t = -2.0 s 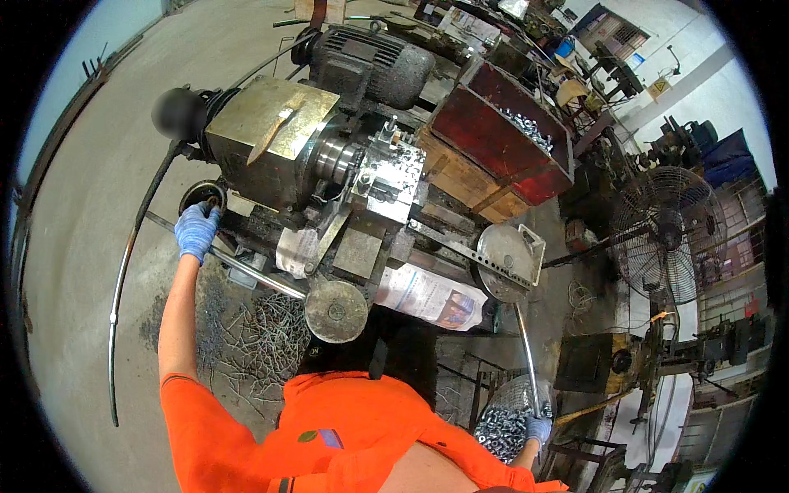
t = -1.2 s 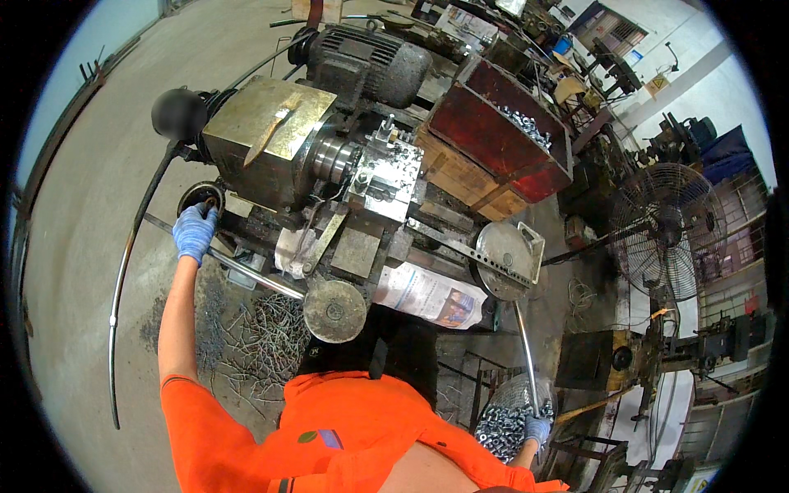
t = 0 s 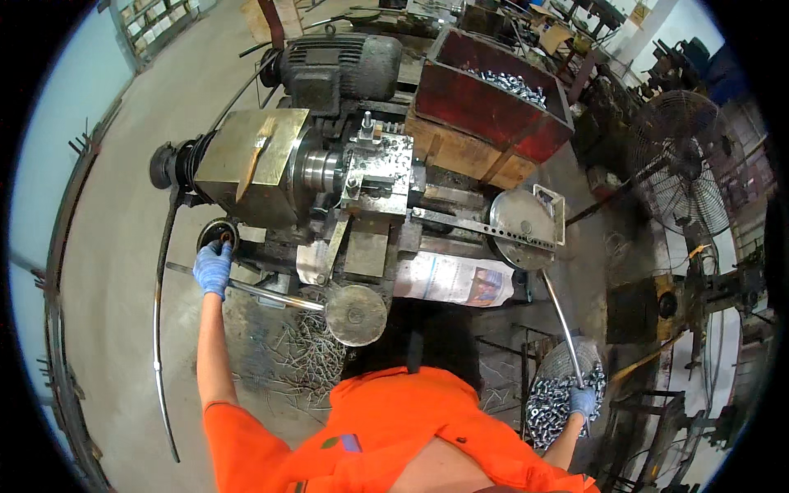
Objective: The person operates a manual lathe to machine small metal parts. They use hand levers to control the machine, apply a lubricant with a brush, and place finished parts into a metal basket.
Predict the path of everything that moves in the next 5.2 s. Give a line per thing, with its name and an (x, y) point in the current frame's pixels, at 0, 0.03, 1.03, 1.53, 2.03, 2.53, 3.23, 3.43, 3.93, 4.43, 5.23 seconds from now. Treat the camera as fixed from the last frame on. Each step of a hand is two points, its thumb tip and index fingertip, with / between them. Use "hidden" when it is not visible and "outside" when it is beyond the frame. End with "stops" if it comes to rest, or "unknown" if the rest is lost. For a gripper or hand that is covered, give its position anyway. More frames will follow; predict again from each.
steel feed lever on round disc: (566, 333) (566, 334) (580, 313) (586, 238) (595, 239) stops
left hand: (227, 242)/(219, 243) (227, 244)/(219, 244) (219, 249)/(213, 250) (232, 244)/(226, 247) (235, 242)/(229, 244) (210, 260)/(213, 256) (265, 291)/(258, 290) (278, 289)/(270, 292) (270, 297)/(265, 300) (273, 291)/(263, 289) (269, 300)/(259, 294)
right hand: (575, 386)/(581, 393) (576, 387)/(582, 393) (580, 315)/(588, 310) (560, 244)/(579, 226) (415, 247)/(414, 239) (493, 330)/(499, 326) (436, 330)/(444, 323) (445, 333)/(453, 328) (441, 331)/(449, 324) (465, 347)/(473, 344) unknown

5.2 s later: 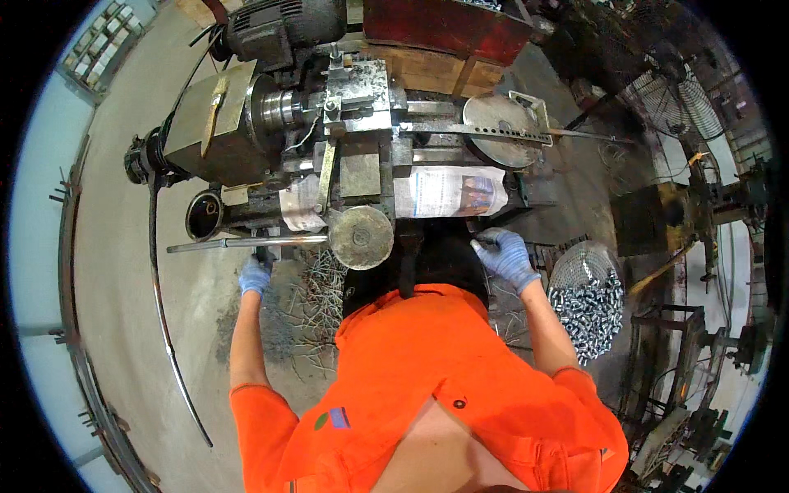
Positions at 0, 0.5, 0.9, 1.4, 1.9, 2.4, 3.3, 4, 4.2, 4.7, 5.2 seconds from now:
wooden-handled brush: (213, 115) (213, 115) (213, 115) (213, 115) (213, 115) (213, 115) (213, 115) (200, 139) (268, 110) (291, 127) (200, 114)
long steel collet lever: (158, 302) (158, 302) (158, 302) (167, 303) (181, 311) (184, 284) (176, 302) stops
left hand: (270, 258)/(259, 257) (260, 280)/(254, 278) (156, 280)/(150, 272) (171, 309)/(176, 326) (193, 308)/(196, 327) (202, 300)/(190, 303) (227, 146)/(208, 133) (200, 165)/(193, 153) (263, 135)/(260, 122) (281, 147)/(278, 135) (201, 144)/(192, 131)

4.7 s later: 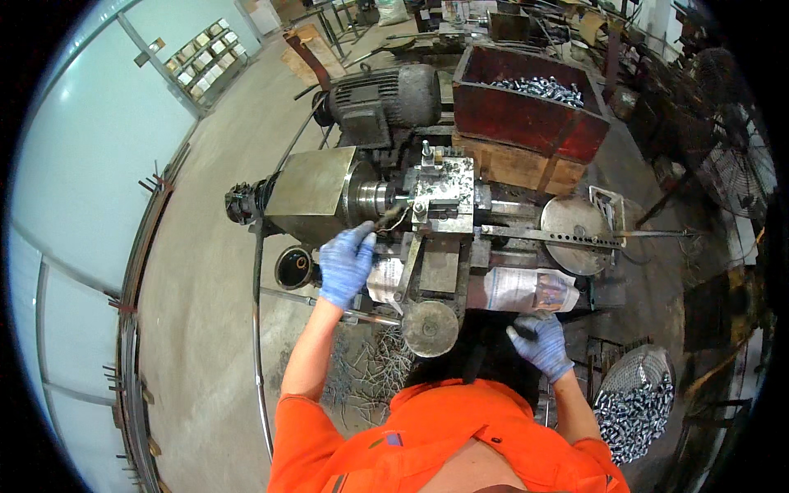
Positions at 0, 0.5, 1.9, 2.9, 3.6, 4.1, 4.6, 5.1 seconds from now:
wooden-handled brush: (382, 222) (303, 194) hidden (307, 198) stops
small shiny metal part: hidden hidden hidden (498, 295) (464, 267) (427, 203) (423, 197) (430, 188)
left hand: (372, 236)/(371, 224) (301, 217)/(294, 204) (334, 275)/(327, 289) (483, 287)/(496, 303) (442, 269)/(442, 273) (267, 322)/(258, 314) (271, 341)/(257, 334) (265, 372)/(257, 371)
right hand: (511, 332)/(520, 324) (521, 332)/(529, 325) (642, 373)/(648, 382) (490, 337)/(492, 309) (438, 317)/(436, 281) (397, 227)/(412, 209) (400, 221)/(409, 209) (394, 218)/(412, 205)

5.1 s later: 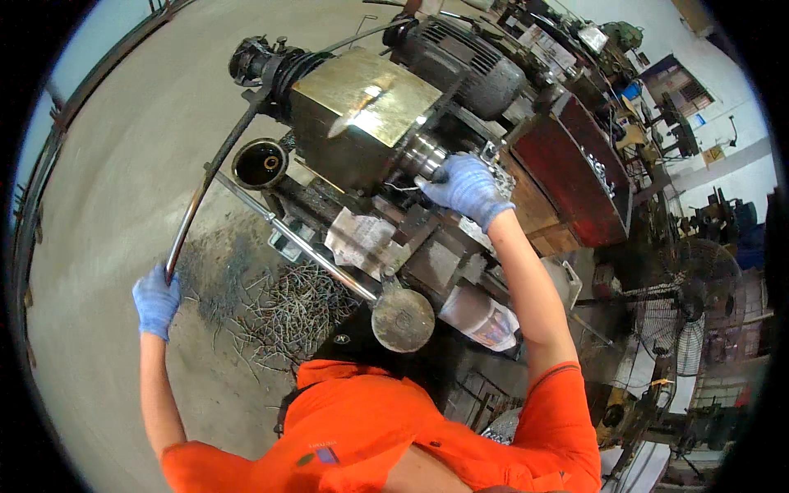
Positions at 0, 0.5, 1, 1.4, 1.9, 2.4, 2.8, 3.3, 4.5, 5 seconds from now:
long steel collet lever: (180, 240) (153, 185) (155, 221) stops
steel feed lever on round disc: (594, 330) (594, 330) (594, 330) (595, 332) (572, 375) (544, 390) (540, 391) stops
lathe carriage with steel tool block: (493, 182) (493, 182) (493, 182) (493, 182) (480, 197) (467, 191) (471, 192) stops
small shiny metal part: (441, 170) (441, 170) (423, 165) (423, 165) hidden hidden hidden hidden hidden hidden
left hand: (169, 274)/(161, 268) (141, 206)/(137, 192) (271, 232)/(266, 230) (233, 210)/(231, 203) (280, 175)/(273, 171) (277, 167)/(266, 174) stops
right hand: (421, 185)/(442, 182) (435, 183)/(446, 181) (557, 301)/(563, 301) (574, 328)/(587, 319) (562, 359)/(569, 364) (540, 437)/(543, 442) (533, 441)/(537, 446) (532, 440)/(537, 445) (525, 442)/(534, 447) (523, 443)/(533, 448)

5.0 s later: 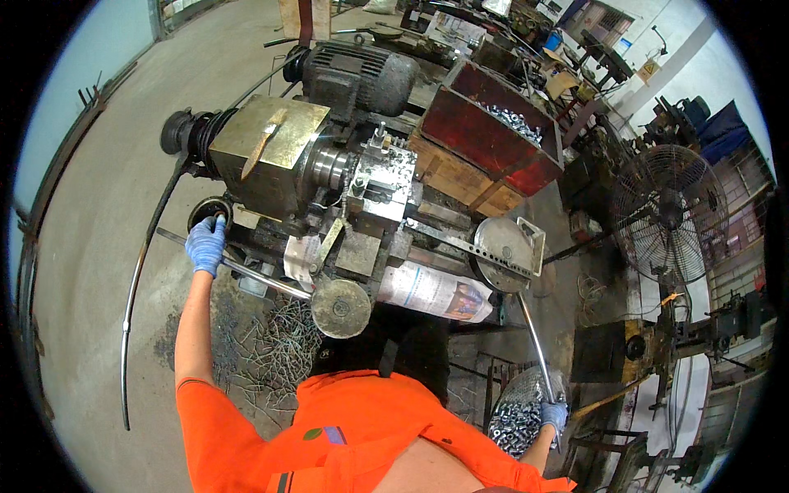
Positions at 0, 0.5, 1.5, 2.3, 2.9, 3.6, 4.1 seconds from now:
steel feed lever on round disc: (539, 352) (539, 352) (536, 355) (535, 357) (534, 356) (570, 303) (568, 278)
left hand: (222, 217)/(216, 223) (222, 216)/(215, 223) (221, 218)/(214, 223) (220, 217)/(214, 221) (220, 218)/(213, 223) (221, 222)/(217, 230) (186, 251)/(192, 258)
right hand: (544, 404)/(556, 406) (543, 404)/(554, 410) (541, 409)/(550, 411) (537, 411)/(549, 414) (535, 409)/(546, 414) (564, 304)/(575, 301) (534, 294)/(544, 291)

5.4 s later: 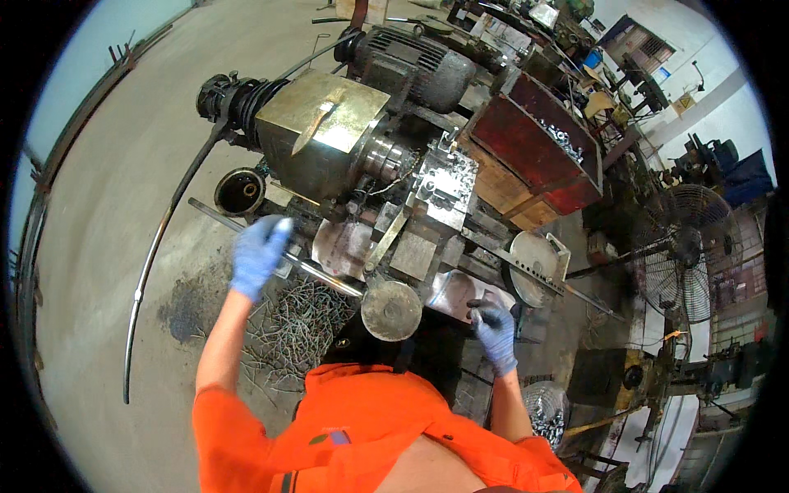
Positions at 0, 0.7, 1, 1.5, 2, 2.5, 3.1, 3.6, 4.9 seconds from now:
wooden-handled brush: (317, 121) (317, 121) (317, 121) (317, 121) (317, 121) (317, 121) (317, 121) (390, 171) (307, 115)
long steel collet lever: (150, 256) (150, 256) (150, 256) (156, 247) (188, 266) (194, 235) (185, 260) stops
left hand: (287, 224)/(282, 224) (275, 277)/(269, 284) (253, 330)/(240, 334) (162, 276)/(157, 274) (191, 296)/(182, 312) (216, 253)/(204, 238) (303, 146)/(281, 114) (380, 187)/(379, 168) (293, 201)/(288, 193)
right hand: (470, 313)/(471, 311) (472, 320)/(474, 316) (464, 295)/(466, 288) (420, 201)/(430, 192) (377, 179)/(405, 174) (377, 177)/(400, 171) (521, 143)/(533, 141) (521, 244)/(527, 232) (565, 347)/(568, 350)

